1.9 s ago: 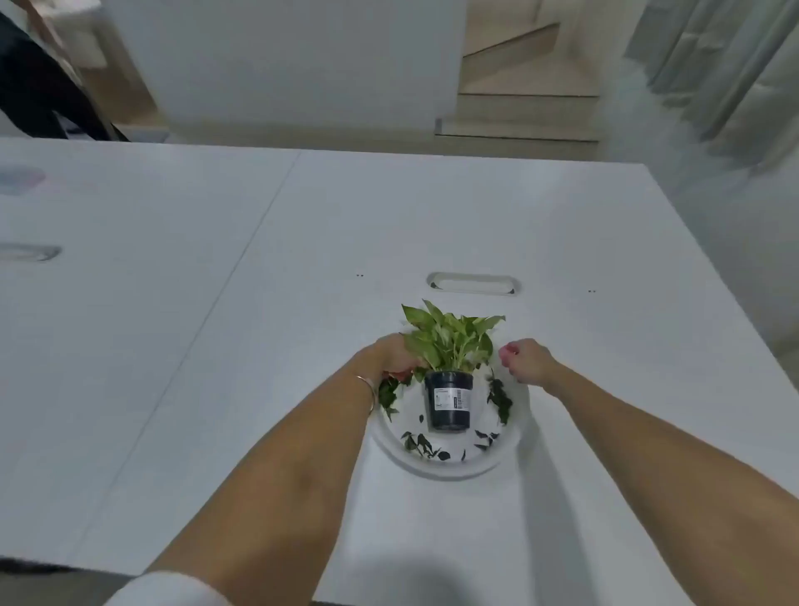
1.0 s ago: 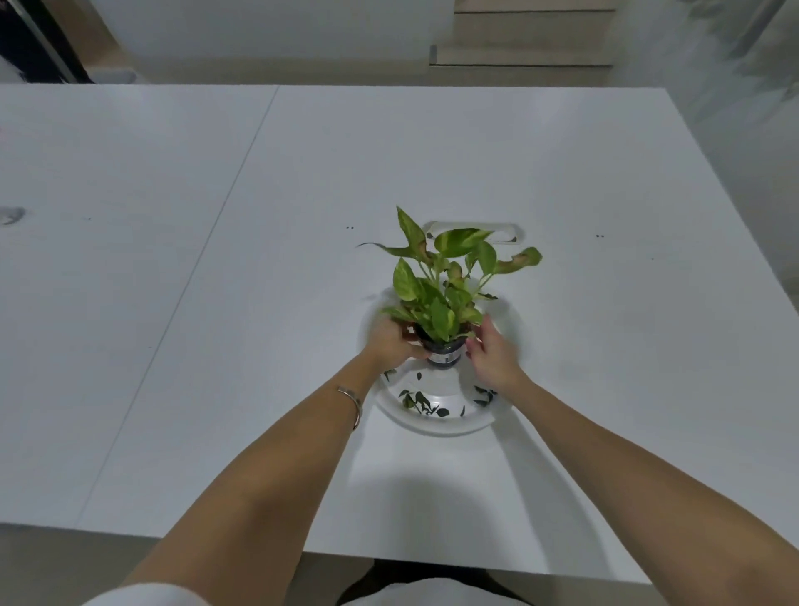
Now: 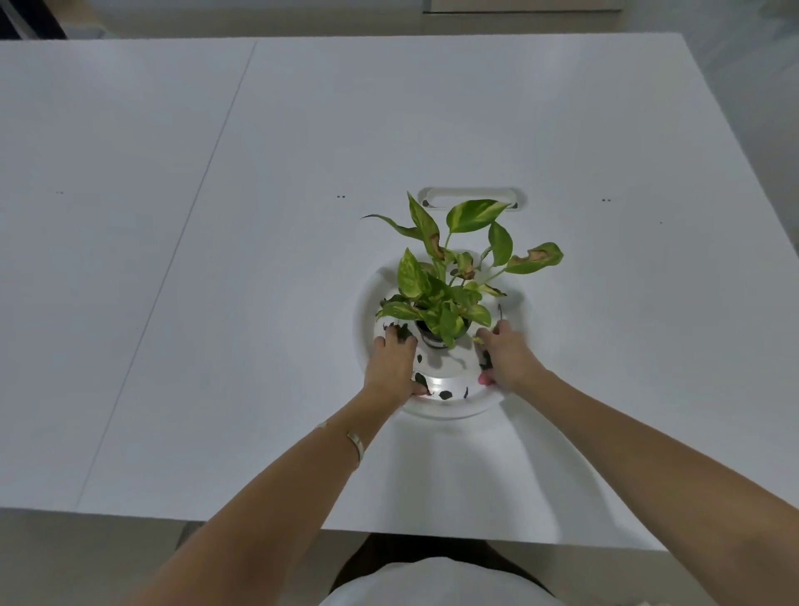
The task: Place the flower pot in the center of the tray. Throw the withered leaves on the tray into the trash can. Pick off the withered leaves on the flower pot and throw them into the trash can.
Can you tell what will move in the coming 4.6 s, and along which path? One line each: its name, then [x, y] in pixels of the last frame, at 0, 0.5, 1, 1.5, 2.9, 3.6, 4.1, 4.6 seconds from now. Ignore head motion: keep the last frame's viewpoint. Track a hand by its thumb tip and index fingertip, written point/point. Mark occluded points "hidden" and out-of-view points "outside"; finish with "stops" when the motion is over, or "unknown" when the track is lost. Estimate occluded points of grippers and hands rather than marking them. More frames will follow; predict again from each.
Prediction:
bunch of withered leaves: [418, 382] [419, 380] [345, 409] [108, 585] outside hidden hidden hidden
bunch of withered leaves: [484, 361] [474, 405] outside outside hidden hidden hidden hidden
bunch of withered leaves: [397, 330] [397, 330] [397, 330] [397, 330] [397, 330] [397, 330] [397, 330] [432, 326]
left hand: [425, 389]/[410, 346] [411, 375]/[422, 374] [346, 389]/[342, 380] [127, 547]/[112, 545] outside/[175, 595] outside [343, 364]/[344, 353] [401, 304]/[416, 298]
right hand: [482, 374]/[480, 352] [491, 375]/[475, 378] [409, 395]/[399, 404] [216, 492]/[209, 507] [193, 551]/[192, 554] [76, 522]/[77, 512] [449, 379]/[441, 375] [499, 318]/[487, 310]

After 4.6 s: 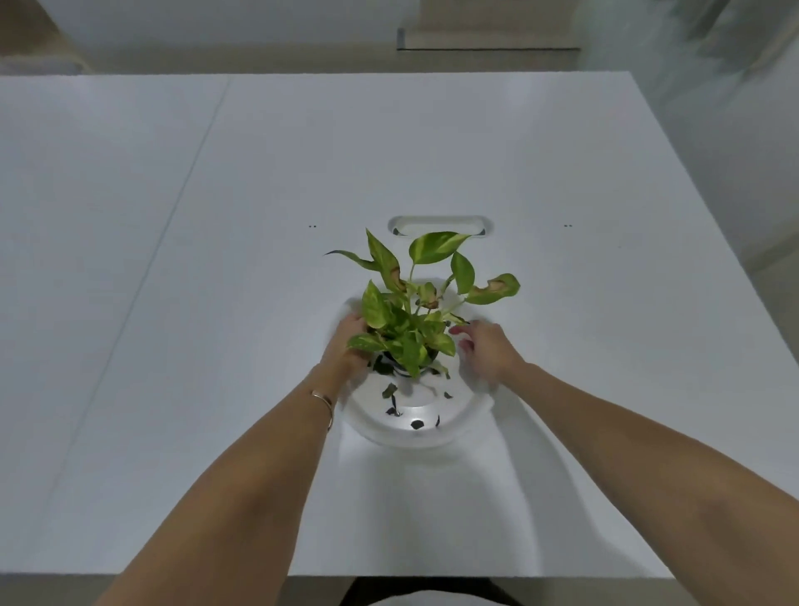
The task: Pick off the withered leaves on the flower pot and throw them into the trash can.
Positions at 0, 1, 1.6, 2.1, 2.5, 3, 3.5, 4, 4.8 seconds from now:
bunch of withered leaves: [380, 365] [390, 404] [393, 412] [363, 362] [366, 363] [338, 375] [154, 508] outside hidden
small pinch of leaf scraps: [417, 424] [417, 424] [410, 427] [415, 405] [444, 401] [429, 415] [240, 484] outside hidden
left hand: [369, 334]/[383, 328] [374, 377]/[372, 360] [382, 422]/[389, 406] [353, 367]/[364, 364] [361, 356]/[370, 367] [339, 387]/[337, 384] [108, 567]/[101, 566] outside outside
right hand: [467, 345]/[456, 337] [463, 352]/[448, 332] [412, 439]/[424, 409] [425, 406]/[421, 407] [461, 391]/[451, 394] [428, 409]/[429, 405] [215, 512]/[217, 505] outside [184, 600]/outside

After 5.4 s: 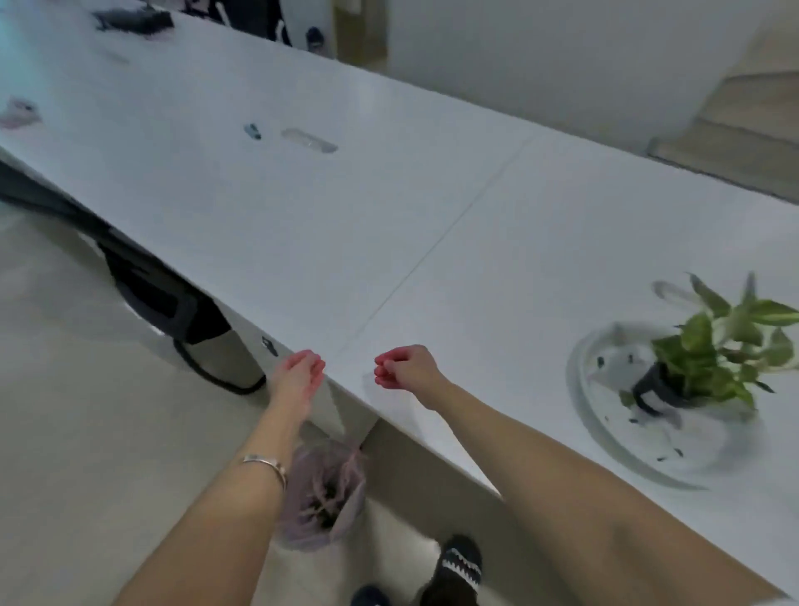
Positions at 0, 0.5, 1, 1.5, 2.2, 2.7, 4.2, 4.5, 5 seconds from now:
small pinch of leaf scraps: [601, 364] [601, 364] [601, 364] [613, 416] [618, 431] [617, 431] [643, 412] [639, 420] [585, 388]
withered leaf pieces: [625, 399] [625, 399] [639, 435] [654, 475] [650, 473] [650, 476] [658, 471] [657, 484] [684, 478]
left hand: [317, 361]/[314, 358] [632, 373]/[640, 375] [663, 371]/[662, 369] [632, 393]/[630, 404] [633, 406]/[639, 412] [639, 403]/[632, 402] [672, 416]/[675, 413] [672, 423]/[674, 418] [618, 392]/[618, 388]
right hand: [391, 371]/[378, 370] [698, 450]/[683, 453] [679, 455]/[661, 420] [718, 484]/[694, 466] [697, 477]/[687, 467] [706, 474]/[686, 458] [720, 496]/[702, 479] [711, 489]/[691, 483] [715, 477]/[721, 478]

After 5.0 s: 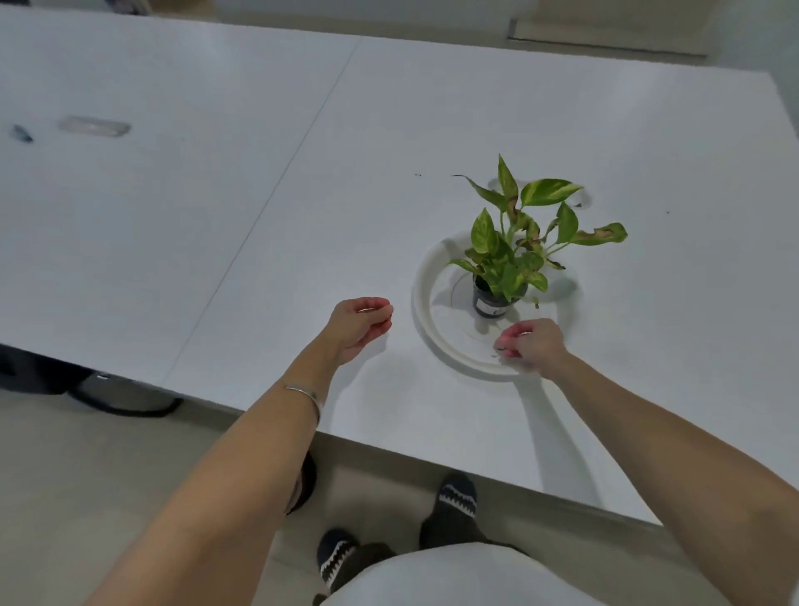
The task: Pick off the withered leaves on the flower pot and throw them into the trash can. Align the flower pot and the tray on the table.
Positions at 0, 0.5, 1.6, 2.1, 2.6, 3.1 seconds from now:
round white tray: [489, 310] [489, 310] [489, 310] [489, 310] [489, 310] [505, 300]
small pinch of leaf scraps: [385, 314] [179, 384] [186, 503] hidden hidden hidden
withered leaf pieces: [501, 349] [264, 362] hidden hidden hidden hidden
left hand: [391, 310]/[389, 306] [189, 372]/[184, 369] [185, 514]/[191, 502] [45, 415]/[56, 409] [344, 328]/[352, 336] [457, 286]/[443, 304]
right hand: [502, 342]/[504, 342] [265, 359]/[264, 355] [235, 458]/[232, 465] [144, 369]/[141, 374] [444, 347]/[434, 354] [558, 335]/[560, 337]

